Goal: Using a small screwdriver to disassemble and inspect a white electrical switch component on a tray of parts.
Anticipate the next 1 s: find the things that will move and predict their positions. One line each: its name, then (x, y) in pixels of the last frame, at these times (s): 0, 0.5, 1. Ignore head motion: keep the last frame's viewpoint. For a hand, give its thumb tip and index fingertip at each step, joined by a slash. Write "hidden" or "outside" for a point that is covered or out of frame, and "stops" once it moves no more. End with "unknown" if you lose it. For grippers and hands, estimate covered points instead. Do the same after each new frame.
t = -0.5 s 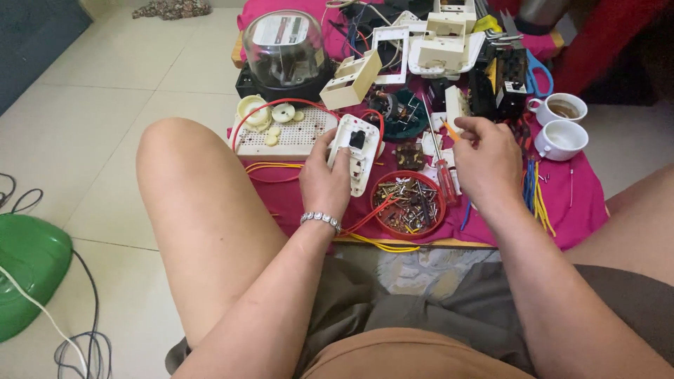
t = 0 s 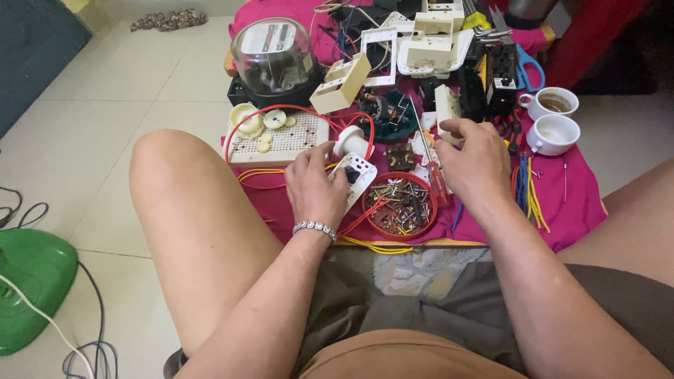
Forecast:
left hand: (341, 174)/(334, 147) (350, 179)/(355, 170) (357, 164)/(362, 151)

